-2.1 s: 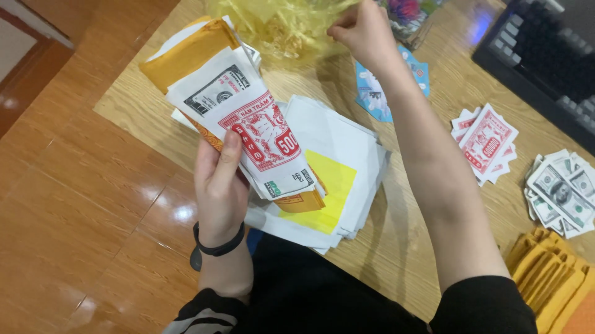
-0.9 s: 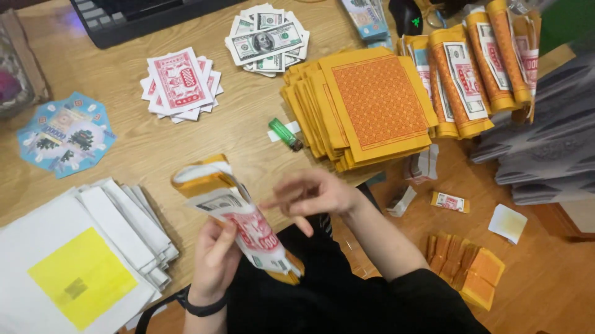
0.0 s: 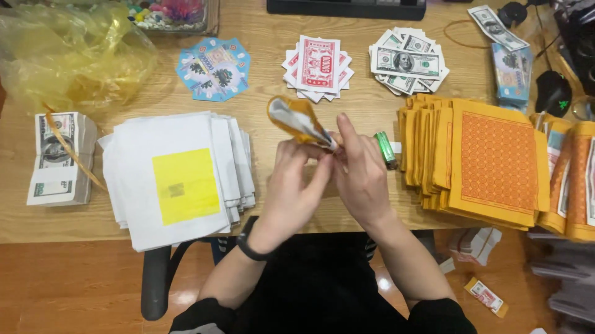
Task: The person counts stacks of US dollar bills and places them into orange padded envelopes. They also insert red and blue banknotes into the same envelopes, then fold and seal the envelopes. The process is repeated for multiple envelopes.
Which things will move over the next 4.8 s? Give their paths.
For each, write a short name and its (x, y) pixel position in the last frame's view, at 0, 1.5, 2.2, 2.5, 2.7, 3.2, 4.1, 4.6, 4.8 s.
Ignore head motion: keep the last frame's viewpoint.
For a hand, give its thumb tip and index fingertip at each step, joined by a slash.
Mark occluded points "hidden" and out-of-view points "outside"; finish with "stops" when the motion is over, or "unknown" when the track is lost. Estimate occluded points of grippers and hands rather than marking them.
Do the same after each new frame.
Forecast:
folded orange paper packet wrapped with banknotes: (305, 128) (511, 133) outside outside outside hidden hidden hidden hidden
orange patterned paper envelope sheet: (496, 161) (496, 161) (496, 161) (496, 161) (497, 155) (487, 144) (306, 154) stops
white paper with yellow square: (175, 184) (175, 184) (175, 184) (175, 184) (175, 184) (175, 184) (175, 184) (174, 166) (183, 178)
left hand: (327, 159)/(325, 163) (350, 172)/(341, 142) (346, 198)/(349, 184) (352, 206)/(360, 198) (351, 202)/(364, 199) (322, 207)/(332, 201) (222, 184)/(191, 155) (188, 183)/(178, 171) (194, 194)/(184, 171)
right hand: (326, 146)/(337, 118) (496, 149)/(509, 132) (593, 160)/outside (559, 157)/(555, 183) (543, 156)/(541, 160) (531, 142)/(534, 133) (239, 162)/(225, 147) (203, 154)/(200, 159) (195, 161)/(196, 150)

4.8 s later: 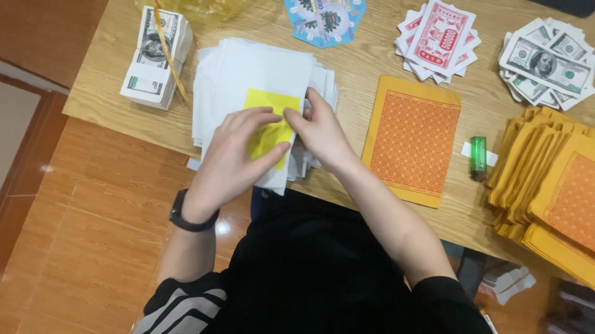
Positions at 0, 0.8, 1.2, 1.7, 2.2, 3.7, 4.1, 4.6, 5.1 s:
orange patterned paper envelope sheet: (412, 140) (412, 140) (412, 140) (383, 105) (390, 109) (478, 208) (454, 190) (342, 134) (319, 105)
white paper with yellow square: (265, 121) (412, 144) (413, 140) (411, 138) (416, 146) (475, 225) (440, 186) (396, 138) (387, 133)
left hand: (284, 143)/(280, 115) (386, 145)/(388, 119) (389, 143)/(393, 120) (406, 167)/(412, 148) (404, 175)/(410, 154) (462, 198)/(468, 184) (448, 200)/(437, 193) (353, 108)/(357, 95) (343, 113)/(342, 100)
right hand: (285, 108)/(287, 96) (451, 133)/(464, 116) (451, 129)/(464, 115) (419, 96)/(434, 85) (424, 116)/(438, 110) (570, 124)/(514, 89) (467, 142)/(516, 95) (361, 183)/(373, 164) (358, 167)/(370, 171)

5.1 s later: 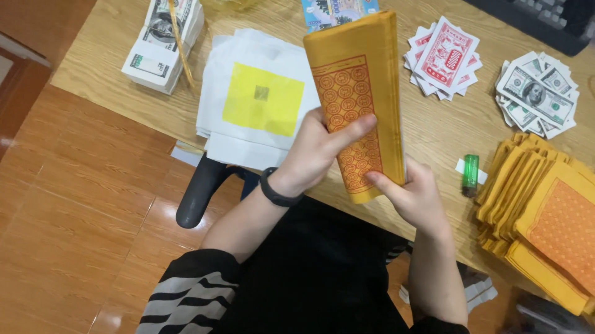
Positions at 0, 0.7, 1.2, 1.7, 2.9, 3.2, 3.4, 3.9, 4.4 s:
orange patterned paper envelope sheet: (358, 107) (367, 108) (398, 115) (404, 112) (367, 106) (268, 47) (266, 47) (287, 49) (367, 113)
white paper with yellow square: (406, 143) (397, 136) (417, 150) hidden hidden hidden hidden hidden hidden
US hundred-dollar bill: (536, 95) (536, 95) (537, 92) hidden (364, 117) (272, 61) (270, 62) (293, 62) (364, 126)
blue banknote: (338, 9) (338, 9) (338, 9) (338, 9) (338, 9) (338, 9) (326, 11) outside (403, 96)
left hand: (371, 118)/(367, 105) (373, 123)/(369, 109) (396, 136)/(391, 120) (408, 123)/(402, 110) (362, 116)/(359, 99) (270, 67)/(266, 46) (268, 67)/(264, 48) (291, 68)/(286, 48) (366, 129)/(365, 100)
right hand: (368, 172)/(380, 178) (529, 87)/(523, 91) (536, 102)/(546, 77) unknown

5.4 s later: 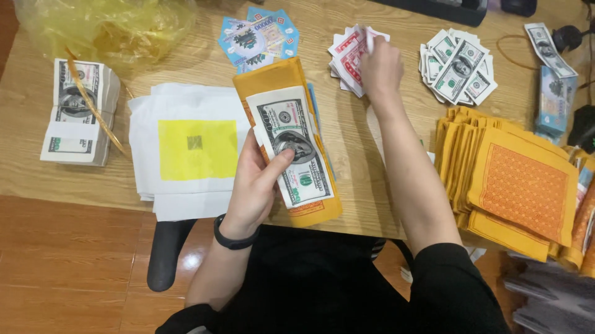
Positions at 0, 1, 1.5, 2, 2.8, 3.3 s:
orange patterned paper envelope sheet: (288, 144) (328, 173) (322, 161) (294, 150) (276, 139) (50, 128)
US hundred-dollar bill: (292, 147) (332, 171) (330, 161) (304, 152) (283, 152) (63, 135)
blue banknote: (312, 100) hidden hidden hidden hidden outside
red and white banknote: (355, 60) (369, 184) (360, 165) (339, 147) (297, 161) (88, 126)
left hand: (289, 150)/(279, 123) (322, 170)/(318, 136) (329, 160)/(323, 140) (313, 162)/(291, 133) (277, 158)/(276, 132) (68, 148)/(51, 126)
right hand: (373, 54)/(373, 46) (366, 205)/(342, 194) (350, 207)/(347, 177) (331, 193)/(346, 147) (319, 139)/(306, 119) (196, 46)/(187, 4)

